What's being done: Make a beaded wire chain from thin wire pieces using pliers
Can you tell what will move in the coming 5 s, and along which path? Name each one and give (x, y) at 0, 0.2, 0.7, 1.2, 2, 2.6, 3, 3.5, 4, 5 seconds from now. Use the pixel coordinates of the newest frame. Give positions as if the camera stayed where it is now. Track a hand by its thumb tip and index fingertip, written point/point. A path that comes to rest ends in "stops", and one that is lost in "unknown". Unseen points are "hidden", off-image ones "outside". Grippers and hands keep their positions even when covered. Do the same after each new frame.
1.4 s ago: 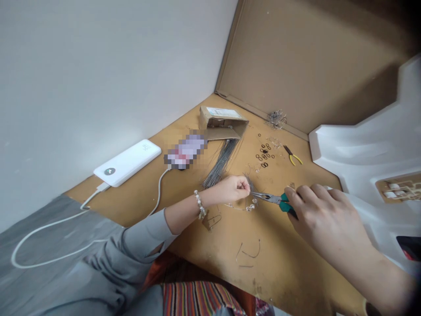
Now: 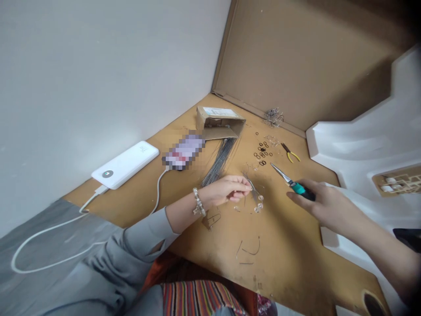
green-handled needle-nose pliers: (297, 187) (293, 202) (291, 206) (288, 207) (299, 211) stops
beaded wire chain: (255, 204) (255, 205) (256, 203) (256, 198) (252, 195) (250, 206) (251, 206) (248, 201) (245, 195) (249, 198)
left hand: (251, 190)/(248, 190) (252, 190)/(249, 190) (251, 189)/(250, 189) (254, 187)/(248, 188) (254, 182)/(250, 191) (256, 187)/(250, 194) (258, 192)/(253, 193) (251, 182)/(248, 189) (248, 174)/(243, 182) (255, 185)/(250, 189)
right hand: (291, 194)/(295, 195) (288, 204)/(295, 206) (288, 208)/(298, 210) (286, 208)/(294, 208) (263, 192)/(254, 193) (260, 196)/(252, 204) (259, 197)/(254, 206) (258, 201)/(249, 199) (246, 212)/(240, 201) (254, 207)/(249, 211)

